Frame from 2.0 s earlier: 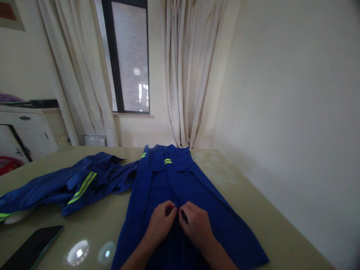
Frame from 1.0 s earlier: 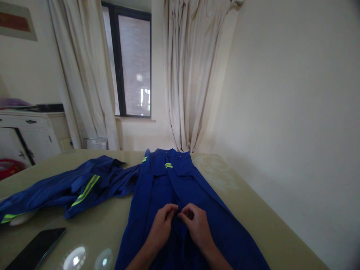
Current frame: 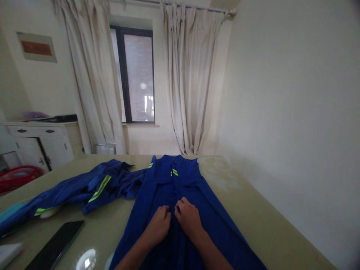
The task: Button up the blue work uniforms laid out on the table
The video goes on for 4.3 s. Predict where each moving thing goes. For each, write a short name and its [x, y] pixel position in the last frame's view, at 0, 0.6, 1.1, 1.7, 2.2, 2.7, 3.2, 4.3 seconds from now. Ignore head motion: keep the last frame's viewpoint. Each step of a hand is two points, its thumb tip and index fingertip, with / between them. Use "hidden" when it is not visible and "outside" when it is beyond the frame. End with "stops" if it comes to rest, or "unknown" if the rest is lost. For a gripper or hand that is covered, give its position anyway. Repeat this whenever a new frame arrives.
blue work shirt with neon stripes: [174, 206] [177, 206] [179, 208] [178, 215] [177, 210] [177, 210] [177, 210] [176, 220]
left hand: [169, 211]/[173, 210] [175, 198]/[176, 200] [176, 206]/[181, 206] [178, 228]/[185, 214] [173, 192]/[175, 195] [175, 191]/[174, 190] [177, 189]/[177, 193] [170, 195]/[174, 202]
right hand: [177, 207]/[176, 209] [179, 207]/[176, 208] [184, 200]/[181, 198] [176, 200]/[175, 198] [178, 196]/[176, 198] [178, 195]/[176, 197] [178, 195]/[176, 198] [179, 201]/[178, 200]

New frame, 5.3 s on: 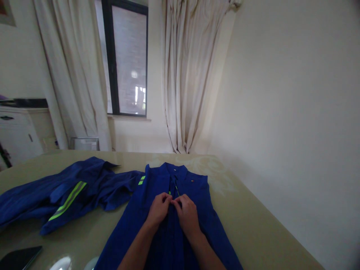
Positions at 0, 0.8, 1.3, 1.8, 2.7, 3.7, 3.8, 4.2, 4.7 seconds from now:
left hand: [175, 194]/[172, 202] [174, 193]/[174, 200] [171, 197]/[174, 203] [171, 184]/[171, 185] [172, 180]/[174, 181] [170, 181]/[174, 179] stops
right hand: [174, 199]/[173, 204] [175, 201]/[172, 204] [178, 193]/[176, 189] [176, 182]/[174, 185] [175, 182]/[175, 185] [177, 181]/[176, 185] [177, 181]/[176, 184] [177, 180]/[174, 183] [175, 180]/[173, 181]

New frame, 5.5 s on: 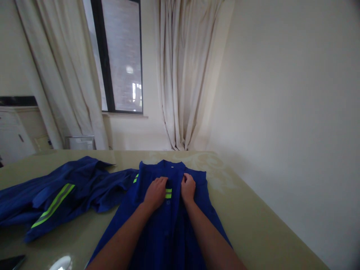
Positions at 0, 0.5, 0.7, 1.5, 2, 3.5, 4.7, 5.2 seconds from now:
blue work shirt with neon stripes: [170, 221] [160, 224] [163, 224] [161, 218] [152, 224] [173, 210] [167, 227] [166, 233]
left hand: [162, 185]/[168, 178] [86, 177]/[88, 167] [118, 204]/[125, 194] [153, 220]/[164, 212] [164, 223]/[170, 204] [164, 192]/[169, 185] outside unknown
right hand: [184, 176]/[180, 174] [186, 170]/[185, 170] [199, 173]/[201, 173] [188, 196]/[181, 192] [167, 205]/[168, 185] outside/[201, 234] [207, 261]/[198, 245] outside

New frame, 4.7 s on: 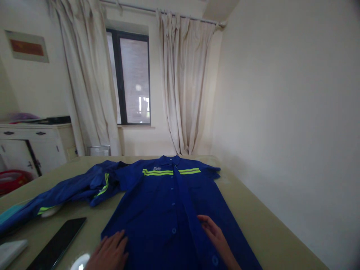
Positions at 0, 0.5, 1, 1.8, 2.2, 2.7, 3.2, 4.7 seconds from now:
blue work shirt with neon stripes: [173, 205] [172, 206] [171, 204] [172, 193] [172, 198] [173, 217] [179, 212] [113, 184]
right hand: [200, 222]/[195, 218] outside/[170, 244] [177, 257]/[173, 236] [192, 195]/[187, 194] [183, 210]/[181, 209] [191, 228]/[183, 221] [203, 198]/[205, 190] [200, 195]/[203, 204]

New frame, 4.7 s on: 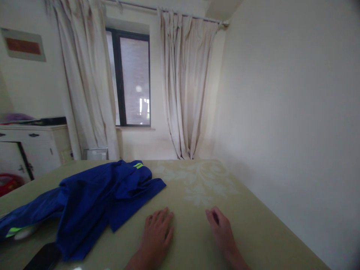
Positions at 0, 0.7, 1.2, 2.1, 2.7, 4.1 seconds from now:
blue work shirt with neon stripes: [104, 197] [105, 196] [112, 196] [127, 195] [178, 224] [190, 214]
left hand: [171, 228]/[176, 214] [131, 205]/[131, 203] unknown
right hand: [206, 210]/[210, 221] [204, 215]/[211, 226] [201, 208]/[205, 221] [169, 206]/[170, 205] [233, 191]/[239, 196] [208, 192]/[209, 189]

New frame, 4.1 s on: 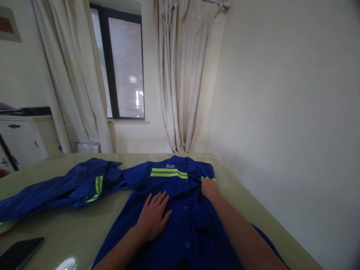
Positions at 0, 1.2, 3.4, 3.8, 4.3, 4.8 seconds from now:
blue work shirt with neon stripes: [179, 208] [169, 210] [170, 214] [170, 214] [167, 213] [168, 211]
left hand: [172, 211]/[170, 196] outside/[203, 257] [181, 198]/[179, 188] [172, 211]/[174, 191] [179, 204]/[181, 183] [177, 248]/[179, 222]
right hand: [200, 186]/[201, 183] [241, 241]/[233, 242] [244, 265]/[231, 238] [243, 269]/[231, 241] unknown

